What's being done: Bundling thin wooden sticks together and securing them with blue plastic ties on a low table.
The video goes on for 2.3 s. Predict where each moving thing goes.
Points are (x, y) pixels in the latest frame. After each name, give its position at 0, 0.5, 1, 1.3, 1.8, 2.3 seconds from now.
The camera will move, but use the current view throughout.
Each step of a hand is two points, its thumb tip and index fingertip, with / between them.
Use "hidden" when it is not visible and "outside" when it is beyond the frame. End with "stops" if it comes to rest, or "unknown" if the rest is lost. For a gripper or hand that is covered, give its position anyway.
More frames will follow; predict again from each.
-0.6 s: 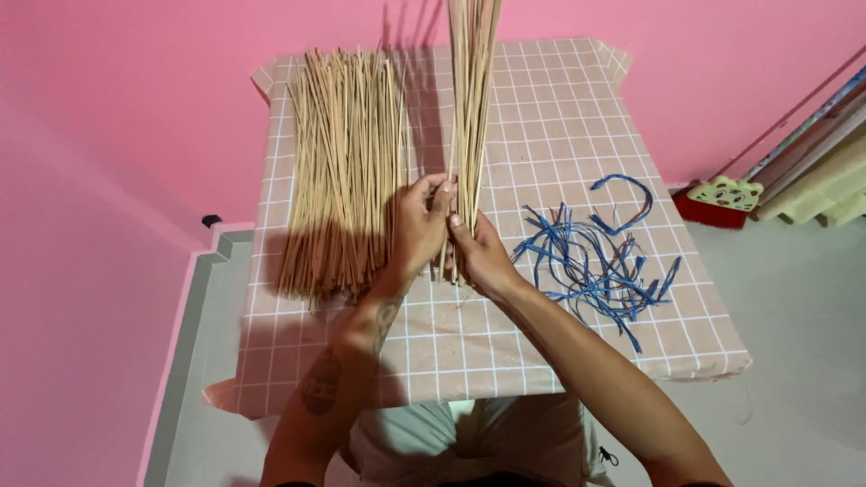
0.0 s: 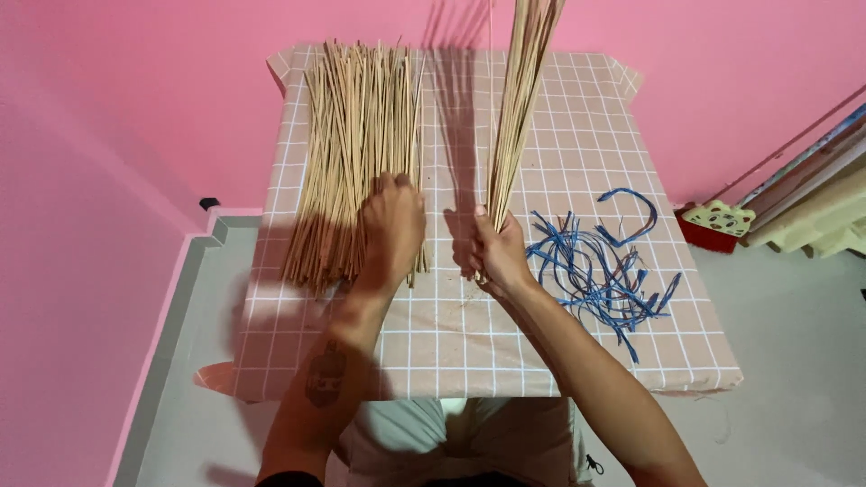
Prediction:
bundle of thin wooden sticks: (511, 133) (505, 137) (483, 136) (481, 123) (501, 123) (486, 149)
left hand: (418, 191)/(409, 188) (399, 204)/(396, 203) (448, 184)/(456, 188) (475, 191)/(472, 187) (561, 195)/(520, 226) (513, 168)/(501, 201)
right hand: (479, 209)/(481, 220) (479, 207)/(480, 221) (461, 223)/(457, 232) (456, 234)/(463, 232) (443, 260)/(448, 257) (460, 276)/(471, 260)

